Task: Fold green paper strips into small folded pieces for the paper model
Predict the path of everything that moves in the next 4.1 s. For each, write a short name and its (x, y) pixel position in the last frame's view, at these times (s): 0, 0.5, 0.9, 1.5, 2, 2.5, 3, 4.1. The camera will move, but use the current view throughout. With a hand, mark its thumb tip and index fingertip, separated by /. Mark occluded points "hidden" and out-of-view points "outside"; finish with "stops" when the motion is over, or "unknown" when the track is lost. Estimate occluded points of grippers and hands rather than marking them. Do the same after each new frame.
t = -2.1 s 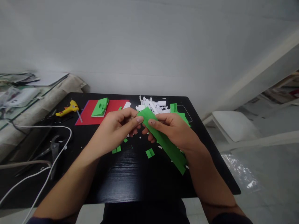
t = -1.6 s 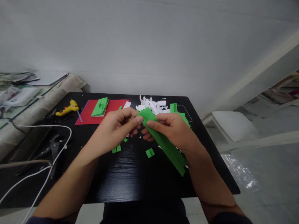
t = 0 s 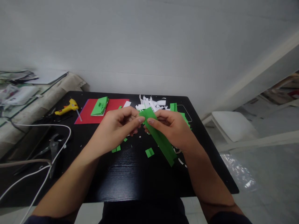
long green paper strip: (160, 136) (159, 136) (162, 139) (159, 146) (156, 143) (158, 146) (159, 143) (157, 146)
left hand: (144, 119)/(140, 126) (145, 120)/(141, 127) (147, 121)/(143, 127) (148, 122)/(143, 130) (147, 121)/(143, 129) (145, 116)/(141, 128) (138, 113)/(136, 124) (141, 112)/(133, 125)
right hand: (146, 122)/(147, 124) (147, 120)/(147, 119) (148, 118)/(149, 121) (150, 116)/(152, 120) (149, 116)/(151, 122) (146, 119)/(149, 125) (143, 122)/(142, 127) (141, 124)/(140, 130)

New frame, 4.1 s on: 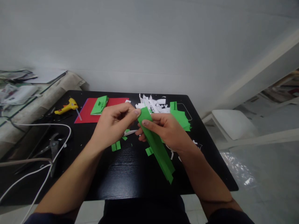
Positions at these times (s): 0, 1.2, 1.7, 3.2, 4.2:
long green paper strip: (156, 144) (152, 135) (136, 164) (133, 172) (132, 173)
left hand: (140, 110)/(133, 123) (137, 112)/(132, 121) (118, 159)/(110, 168) (130, 187)/(136, 178) (129, 186)/(135, 178)
right hand: (140, 122)/(139, 128) (139, 125)/(139, 131) (149, 170)/(154, 174) (146, 178)/(139, 175) (144, 180)/(139, 178)

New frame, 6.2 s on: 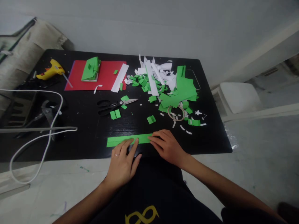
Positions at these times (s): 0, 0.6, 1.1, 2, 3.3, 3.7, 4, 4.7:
left hand: (138, 153)/(139, 140) (140, 153)/(143, 140) (143, 154)/(142, 139) (145, 155)/(146, 141) (144, 154)/(145, 141) (136, 155)/(133, 140) (126, 156)/(121, 140) (118, 160)/(118, 147)
right hand: (152, 142)/(148, 139) (150, 138)/(149, 139) (151, 137)/(149, 139) (151, 137)/(150, 138) (151, 148)/(145, 141) (146, 150)/(142, 141) (144, 151)/(141, 140) (131, 156)/(127, 148)

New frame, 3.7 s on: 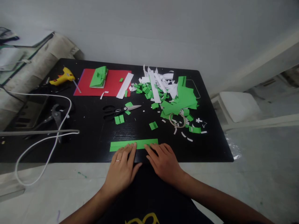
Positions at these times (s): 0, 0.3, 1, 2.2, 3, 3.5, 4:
long green paper strip: (134, 144) (134, 145) (133, 149) (140, 158) (141, 148) (142, 148) (140, 149)
left hand: (139, 160)/(136, 144) (129, 160)/(126, 144) (122, 164)/(123, 151) (124, 166)/(131, 163) (129, 162)/(132, 152) (131, 161)/(133, 149) (123, 161)/(122, 150)
right hand: (149, 155)/(145, 146) (147, 156)/(144, 145) (135, 160)/(131, 153) (142, 164)/(136, 164) (133, 163)/(129, 156) (148, 167)/(147, 149) (157, 163)/(154, 149)

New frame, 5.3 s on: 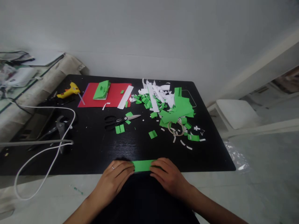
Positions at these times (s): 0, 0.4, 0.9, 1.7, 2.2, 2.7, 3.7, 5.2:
long green paper strip: (142, 166) (143, 168) (143, 166) (146, 168) (150, 114) (160, 81) (160, 71) (160, 72)
left hand: (130, 173)/(136, 170) (132, 176)/(137, 173) (134, 165)/(134, 166) (141, 171)/(142, 168) (141, 128)/(135, 132) (153, 91)/(151, 91) (161, 82)/(162, 77) (157, 78)/(157, 72)
right hand: (152, 173)/(149, 170) (154, 173)/(149, 172) (154, 163)/(154, 163) (159, 170)/(158, 170) (162, 112)/(172, 92) (173, 57)/(175, 52) (165, 65)/(163, 64) (175, 53)/(172, 60)

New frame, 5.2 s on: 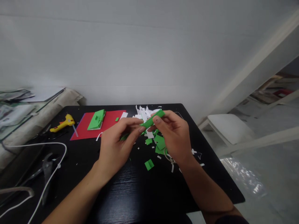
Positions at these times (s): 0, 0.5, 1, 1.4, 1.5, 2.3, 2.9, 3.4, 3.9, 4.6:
long green paper strip: (143, 126) (143, 131) (139, 147) (149, 168) (150, 170) (155, 176) (153, 163) (150, 151) (152, 151) (141, 134)
left hand: (142, 128)/(142, 123) (144, 130)/(150, 122) (146, 136)/(150, 128) (138, 130)/(141, 124) (139, 131)/(142, 124) (138, 131)/(139, 131) (138, 131)/(138, 137) (136, 127)/(137, 134) (136, 126)/(137, 131) (119, 114)/(121, 119)
right hand: (152, 116)/(152, 117) (157, 114)/(156, 113) (155, 117)/(160, 114) (146, 128)/(149, 119) (144, 131)/(147, 120) (141, 141)/(147, 124) (140, 135)/(142, 128) (140, 130)/(137, 135) (137, 134)/(137, 137) (140, 136)/(140, 139)

